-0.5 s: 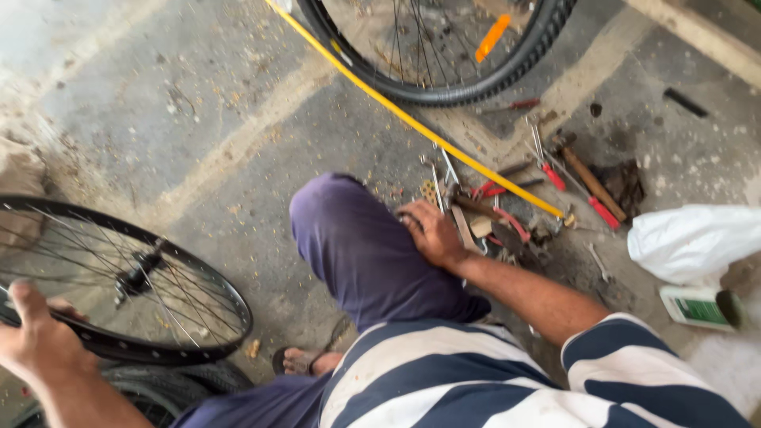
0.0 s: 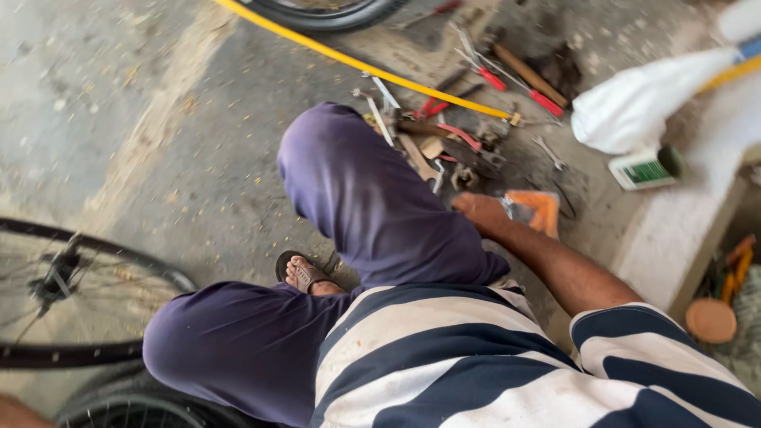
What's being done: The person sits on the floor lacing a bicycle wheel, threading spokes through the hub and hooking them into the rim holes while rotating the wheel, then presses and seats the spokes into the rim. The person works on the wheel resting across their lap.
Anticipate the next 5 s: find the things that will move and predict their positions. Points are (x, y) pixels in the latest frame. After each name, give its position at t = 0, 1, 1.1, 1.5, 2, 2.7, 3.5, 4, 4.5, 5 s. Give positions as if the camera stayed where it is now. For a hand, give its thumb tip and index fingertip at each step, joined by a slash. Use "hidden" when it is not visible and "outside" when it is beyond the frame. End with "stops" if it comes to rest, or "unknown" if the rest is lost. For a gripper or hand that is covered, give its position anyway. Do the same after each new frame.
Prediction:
black spoked bicycle wheel without tire: (57, 289) (92, 226) (98, 218) (104, 204) (127, 219) (110, 228) (103, 229) (126, 219) (163, 201) (160, 206)
dirty crumpled olive rag: (470, 170) (470, 170) (479, 161) (474, 164) (491, 156) stops
left hand: (13, 290)/(14, 294) (94, 311)/(75, 304) (103, 298)/(87, 291) (125, 281)/(101, 276) (159, 299)/(134, 304) (128, 293)/(105, 299) (100, 265)/(89, 274) (125, 280)/(127, 287) (217, 240)/(198, 245) (204, 193)/(190, 199)
right hand: (449, 215)/(450, 208) (454, 166)/(445, 156) (464, 169)/(457, 163) (486, 168)/(483, 164) (368, 148)/(350, 141) (408, 182)/(403, 177) (439, 207)/(435, 201) (413, 194)/(405, 186) (420, 188)/(424, 185) (475, 205)/(478, 195)

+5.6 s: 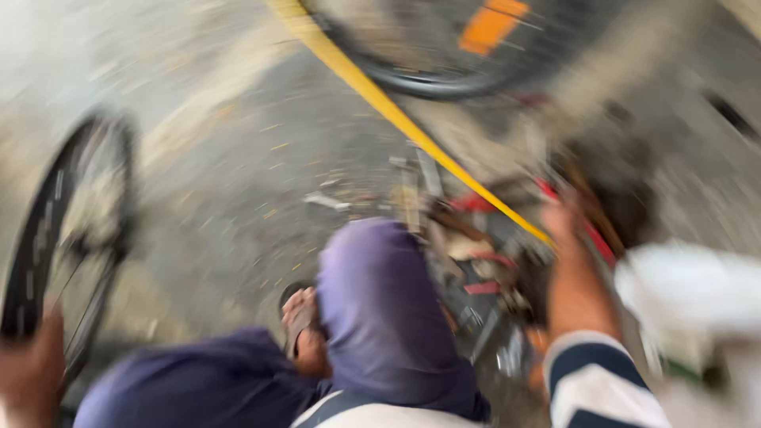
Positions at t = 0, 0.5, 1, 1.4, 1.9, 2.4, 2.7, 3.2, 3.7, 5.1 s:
black spoked bicycle wheel without tire: (71, 244) (126, 266) (126, 361) (119, 393) (117, 412) (142, 400) (126, 410) (128, 413) (133, 412) (138, 410)
small round silver spoke key: hidden hidden hidden hidden (108, 383) outside outside outside outside outside
left hand: (71, 291)/(62, 310) (83, 315)/(77, 331) (146, 399)/(129, 405) outside outside outside outside outside stops
right hand: (540, 198)/(560, 184) (524, 127)/(533, 116) (486, 129)/(489, 123) (272, 175)/(275, 173) (106, 393)/(121, 373) outside outside outside outside outside

